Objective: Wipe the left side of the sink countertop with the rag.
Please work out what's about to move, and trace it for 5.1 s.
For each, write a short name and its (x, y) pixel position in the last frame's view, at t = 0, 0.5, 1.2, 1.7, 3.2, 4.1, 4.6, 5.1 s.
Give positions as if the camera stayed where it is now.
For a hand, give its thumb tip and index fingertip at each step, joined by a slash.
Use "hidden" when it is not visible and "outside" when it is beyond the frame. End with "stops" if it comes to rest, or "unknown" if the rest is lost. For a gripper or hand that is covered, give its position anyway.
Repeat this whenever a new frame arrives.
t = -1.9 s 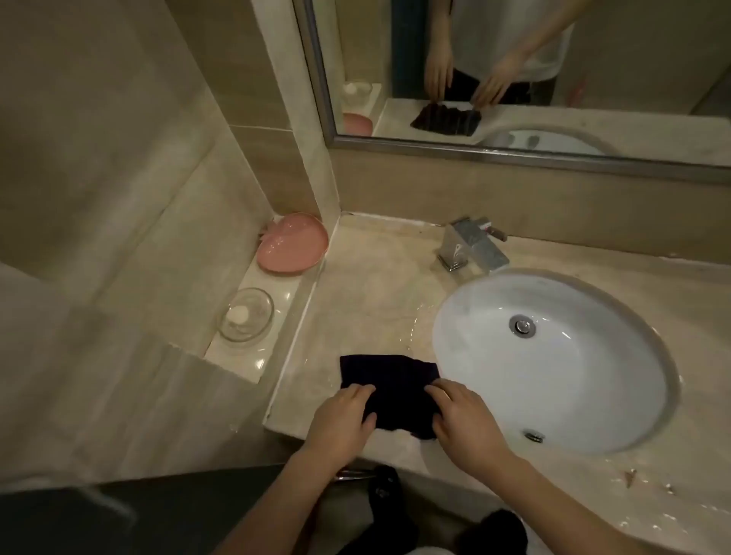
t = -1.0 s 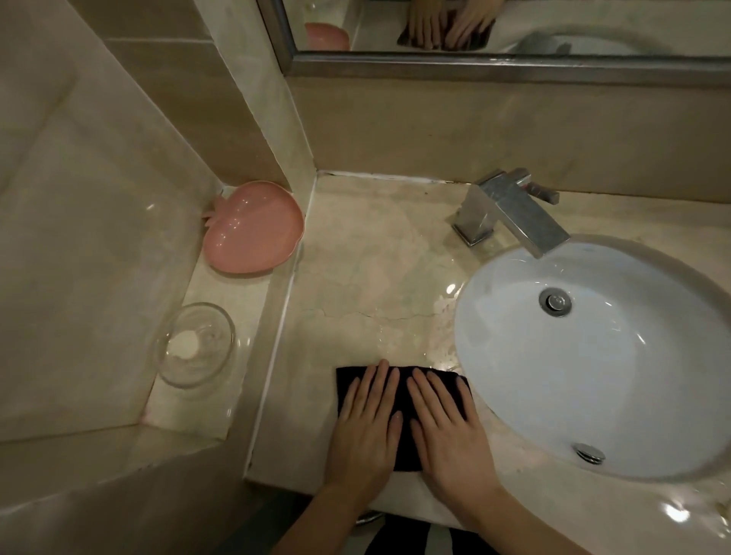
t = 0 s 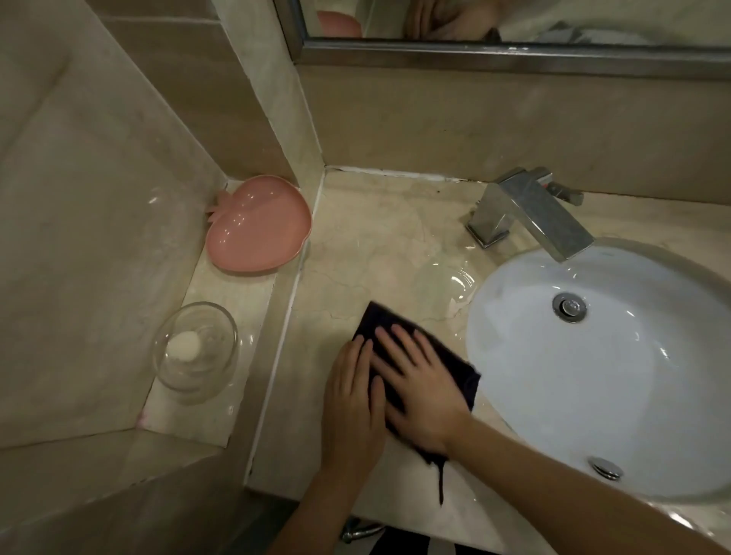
dark navy rag: (411, 375) (388, 355) (375, 253) (409, 232) (361, 339) (415, 336) (322, 398) (455, 309)
left hand: (375, 374)/(369, 341) (367, 343)/(362, 311) (338, 252)/(328, 227) (350, 274)/(338, 252) (328, 378)/(310, 352) (322, 384)/(317, 356) (275, 424)/(270, 395) (318, 419)/(326, 392)
right hand: (376, 395)/(368, 352) (374, 368)/(366, 333) (346, 255)/(339, 234) (381, 215)/(391, 189) (319, 356)/(321, 314) (415, 317)/(405, 302) (280, 420)/(276, 387) (445, 322)/(448, 300)

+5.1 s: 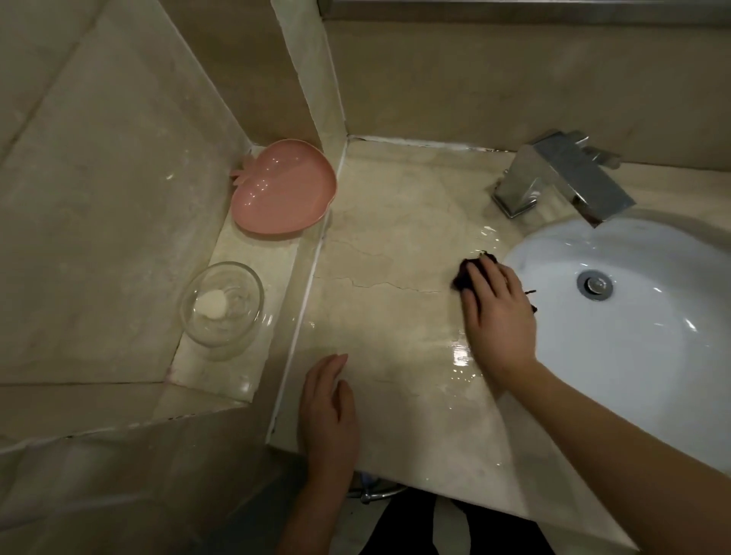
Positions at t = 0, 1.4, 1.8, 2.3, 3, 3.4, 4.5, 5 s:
dark navy rag: (480, 278) (494, 372) (395, 352) (352, 384) (422, 432) (496, 466) (598, 509) (603, 472)
left hand: (340, 382)/(348, 356) (316, 408)/(336, 400) (308, 420)/(310, 393) (311, 414)/(303, 386) (388, 436)/(398, 418) (470, 454)/(470, 425) (561, 486)/(538, 460) (506, 474)/(512, 459)
right hand: (469, 290)/(471, 270) (489, 360)/(484, 332) (392, 363)/(389, 331) (350, 373)/(350, 343) (435, 448)/(422, 413) (493, 458)/(481, 425) (645, 500)/(660, 473) (556, 491)/(533, 445)

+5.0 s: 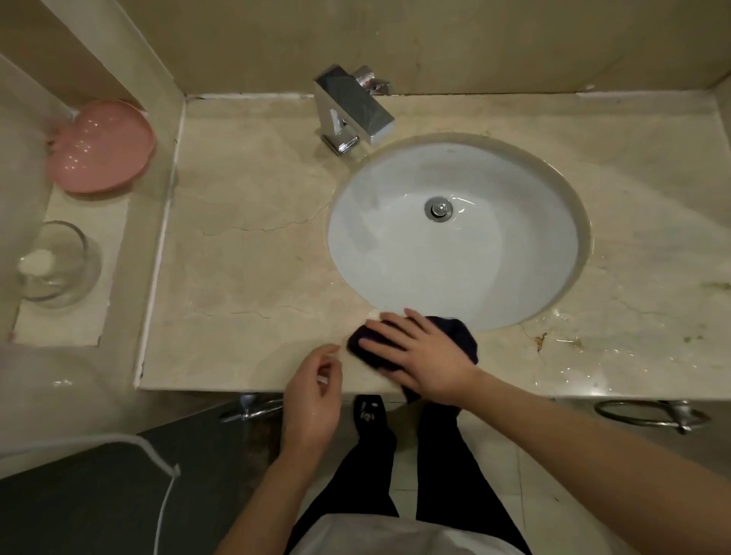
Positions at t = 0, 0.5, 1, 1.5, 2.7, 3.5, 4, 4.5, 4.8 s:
dark navy rag: (417, 346) (529, 297) (486, 349) (548, 300) (523, 274) (668, 233) (604, 199) (677, 137) (552, 170)
left hand: (336, 361)/(341, 349) (389, 357)/(403, 349) (388, 369)/(404, 363) (400, 358)/(418, 352) (492, 309)/(506, 299) (517, 309)/(540, 303) (506, 304)/(536, 292) (495, 301)/(526, 290) (496, 290)/(525, 277)
right hand: (384, 369)/(365, 338) (537, 278)/(528, 266) (465, 336)/(473, 319) (562, 284)/(549, 269) (538, 257)/(520, 259) (669, 227)/(676, 211) (623, 180)/(613, 169) (680, 132)/(684, 117) (550, 171)/(544, 159)

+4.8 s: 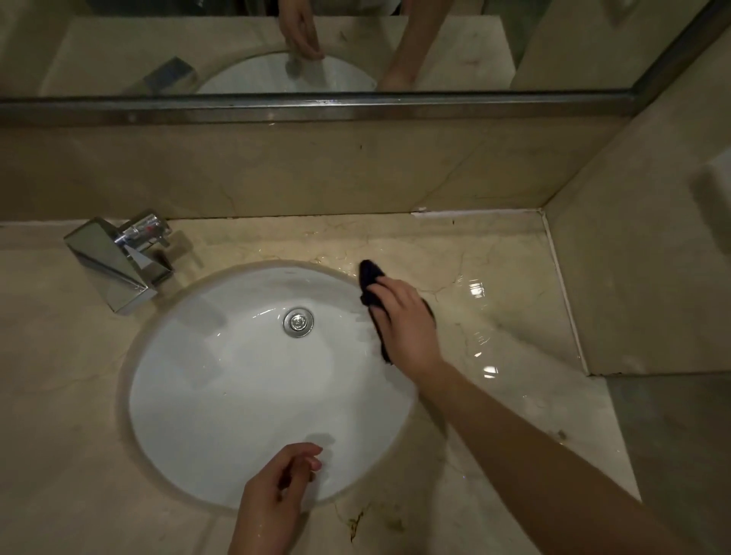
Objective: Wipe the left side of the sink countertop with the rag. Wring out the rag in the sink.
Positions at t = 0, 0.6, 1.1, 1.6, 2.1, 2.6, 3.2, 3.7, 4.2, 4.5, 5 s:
dark navy rag: (380, 303) (494, 243) (259, 236) (229, 402) (220, 437) (238, 421) (222, 443) (243, 442) (261, 440) (231, 481) (239, 521)
left hand: (302, 463)/(323, 457) (270, 474)/(290, 464) (223, 482)/(244, 470) (179, 475)/(176, 449) (214, 433)/(234, 420) (242, 422)/(250, 392) (254, 497)/(223, 482) (236, 456)/(235, 449) (238, 467)/(252, 424) (245, 554)/(253, 525) (256, 540)/(288, 517)
right hand: (376, 305)/(374, 290) (496, 236)/(505, 224) (254, 245)/(252, 231) (218, 382)/(211, 386) (256, 425)/(232, 384) (240, 410)/(244, 387) (259, 449)/(221, 410) (251, 443)/(240, 434) (268, 457)/(264, 407) (295, 507)/(227, 474) (271, 465)/(242, 443)

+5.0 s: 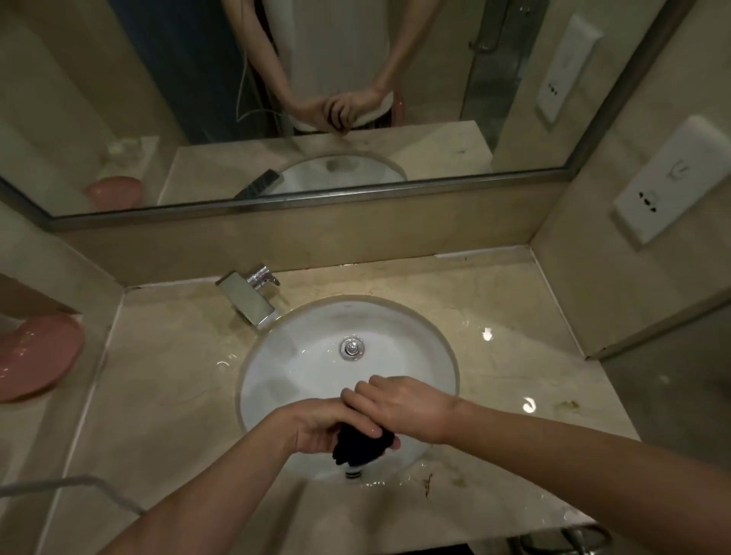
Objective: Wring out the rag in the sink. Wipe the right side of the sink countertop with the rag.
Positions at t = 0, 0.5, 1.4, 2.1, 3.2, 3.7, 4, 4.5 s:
dark navy rag: (362, 443) (363, 396) (399, 377) (510, 412) (590, 443) (463, 412) (438, 412) (604, 444)
left hand: (382, 441)/(394, 436) (356, 397)/(355, 395) (397, 387)/(404, 360) (478, 372)/(490, 385) (533, 449)/(548, 446) (439, 453)/(447, 432) (431, 431)/(432, 415) (476, 471)/(494, 460)
right hand: (373, 414)/(354, 398) (375, 390)/(376, 391) (409, 361)/(410, 355) (513, 429)/(514, 427) (566, 436)/(566, 400) (445, 410)/(441, 396) (453, 393)/(437, 408) (606, 447)/(595, 417)

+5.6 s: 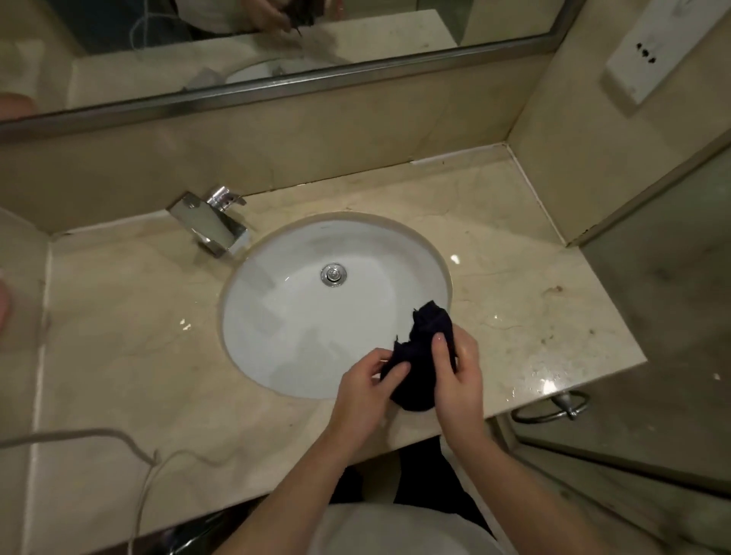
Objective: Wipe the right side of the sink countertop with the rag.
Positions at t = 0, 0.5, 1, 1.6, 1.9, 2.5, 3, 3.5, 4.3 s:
dark navy rag: (419, 360) (425, 397) (406, 362) (335, 447) (319, 412) (207, 446) (214, 416) (121, 451) (115, 443)
left hand: (405, 364)/(405, 360) (396, 409)/(396, 383) (378, 354)/(374, 372) (314, 456)/(309, 430) (303, 406)/(296, 377) (183, 438)/(177, 412) (155, 466)/(163, 442) (113, 489)/(124, 470) (73, 475)/(70, 453)
right hand: (436, 336)/(430, 322) (418, 410)/(446, 372) (400, 346)/(404, 360) (331, 438)/(334, 416) (323, 398)/(329, 370) (220, 443)/(222, 423) (202, 431)/(188, 402) (132, 452)/(129, 426) (105, 429)/(110, 394)

